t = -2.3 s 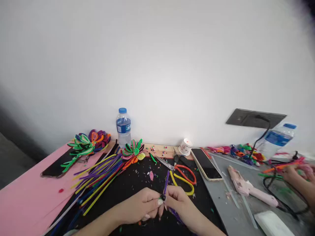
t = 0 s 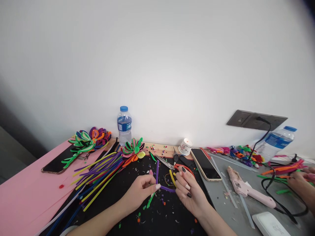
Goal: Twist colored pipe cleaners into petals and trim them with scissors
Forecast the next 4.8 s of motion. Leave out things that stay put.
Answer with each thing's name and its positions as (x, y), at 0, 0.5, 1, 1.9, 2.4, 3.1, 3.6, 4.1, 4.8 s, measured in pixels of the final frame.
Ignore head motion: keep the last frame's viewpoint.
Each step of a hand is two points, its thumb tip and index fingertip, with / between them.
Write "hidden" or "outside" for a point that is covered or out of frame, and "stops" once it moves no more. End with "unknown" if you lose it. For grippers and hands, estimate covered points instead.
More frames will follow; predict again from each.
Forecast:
purple and green pipe cleaner petal: (157, 187) (162, 198) (157, 188) (148, 170) (149, 171) (149, 170) (152, 176) (152, 178) (147, 169)
left hand: (161, 185)/(152, 191) (165, 198)/(158, 205) (161, 185)/(153, 194) (149, 168)/(148, 176) (150, 169)/(149, 178) (150, 169)/(148, 178) (153, 174)/(155, 176) (153, 175)/(159, 173) (146, 166)/(149, 166)
right hand: (183, 171)/(183, 175) (165, 191)/(166, 191) (185, 168)/(184, 173) (176, 172)/(175, 172) (179, 170)/(180, 180) (174, 174)/(177, 175) (184, 167)/(170, 166) (184, 169)/(168, 166) (193, 170)/(190, 163)

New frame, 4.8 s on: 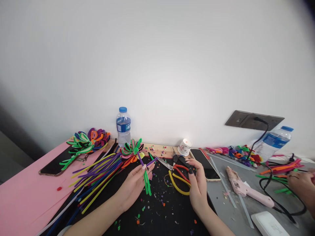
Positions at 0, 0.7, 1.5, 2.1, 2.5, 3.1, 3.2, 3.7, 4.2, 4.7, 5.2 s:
purple and green pipe cleaner petal: (146, 170) (156, 185) (160, 192) (162, 193) (160, 191) (160, 193) (159, 194) (159, 200) (155, 186) (159, 191) (160, 190)
left hand: (146, 167)/(149, 167) (158, 183)/(158, 192) (163, 191)/(165, 194) (165, 192)/(162, 192) (162, 187)/(161, 189) (159, 188)/(163, 185) (160, 186)/(162, 187) (165, 197)/(163, 189) (158, 180)/(157, 175) (162, 187)/(162, 178) (160, 187)/(160, 179)
right hand: (192, 171)/(189, 164) (160, 201)/(158, 204) (163, 189)/(163, 189) (164, 184)/(165, 186) (162, 191)/(165, 183) (168, 189)/(166, 189) (167, 191)/(165, 191) (166, 185)/(165, 182) (167, 180)/(168, 180) (172, 176)/(176, 185) (173, 178)/(176, 186)

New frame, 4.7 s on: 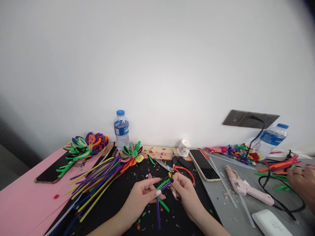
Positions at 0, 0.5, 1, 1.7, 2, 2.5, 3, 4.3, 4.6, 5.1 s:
purple and green pipe cleaner petal: (159, 194) (160, 192) (153, 181) (153, 181) (153, 178) (157, 183) (156, 176) (162, 185) (162, 186) (162, 189)
left hand: (162, 190)/(162, 180) (160, 190)/(160, 182) (154, 179)/(153, 172) (151, 178)/(152, 176) (150, 175)/(151, 175) (156, 184)/(155, 175) (152, 176)/(153, 167) (159, 189)/(160, 188) (158, 187)/(159, 191) (161, 194)/(160, 199)
right hand: (172, 178)/(176, 187) (172, 180)/(176, 188) (168, 189)/(173, 195) (160, 197)/(163, 202) (165, 187)/(167, 196) (173, 185)/(175, 195) (180, 170)/(183, 179) (166, 185)/(164, 188) stops

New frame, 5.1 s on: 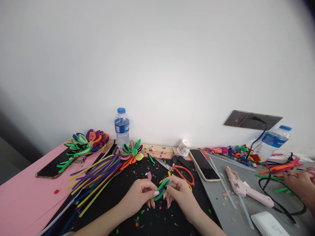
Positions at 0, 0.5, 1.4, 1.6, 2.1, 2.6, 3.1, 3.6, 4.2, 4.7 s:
left hand: (160, 193)/(159, 198) (160, 191)/(161, 194) (159, 190)/(161, 179) (159, 191)/(162, 179) (158, 188)/(161, 187) (158, 183)/(158, 193) (158, 185)/(157, 192) (156, 181)/(153, 193) (155, 179)/(153, 187) (157, 191)/(160, 191)
right hand: (164, 185)/(162, 184) (164, 184)/(167, 190) (169, 179)/(170, 187) (168, 179)/(168, 187) (167, 180)/(165, 181) (164, 185)/(165, 189) (163, 185)/(166, 192) (166, 184)/(169, 191) stops

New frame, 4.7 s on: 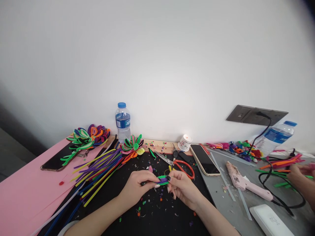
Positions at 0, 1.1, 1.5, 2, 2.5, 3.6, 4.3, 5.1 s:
purple and green pipe cleaner petal: (163, 180) (163, 179) (163, 180) (163, 182) (162, 188) (163, 192) (161, 187) (161, 183)
left hand: (158, 183)/(161, 184) (160, 185)/(157, 185) (161, 181)/(163, 189) (161, 184)/(163, 196) (163, 190)/(167, 202) (164, 194)/(161, 202) (162, 186)/(159, 195) (160, 180)/(161, 190)
right hand: (168, 177)/(171, 182) (170, 173)/(170, 182) (169, 174)/(169, 181) (170, 174)/(172, 181) (163, 184)/(169, 188) (164, 191)/(165, 189) (162, 185)/(162, 186) (163, 184)/(163, 182)

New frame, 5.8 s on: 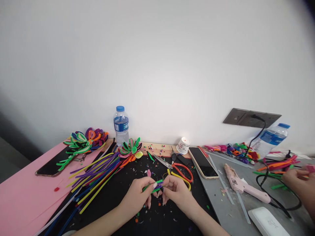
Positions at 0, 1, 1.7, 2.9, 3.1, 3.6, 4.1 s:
purple and green pipe cleaner petal: (158, 186) (159, 188) (156, 196) (158, 195) (159, 192) (161, 191) (159, 194)
left hand: (157, 183)/(158, 192) (157, 188)/(160, 196) (162, 190)/(163, 204) (161, 190)/(159, 203) (161, 189)/(157, 206) (155, 193)/(157, 201) (161, 189)/(158, 205)
right hand: (161, 189)/(163, 188) (161, 187)/(162, 186) (164, 190)/(164, 194) (165, 189)/(162, 197) (164, 187)/(165, 197) stops

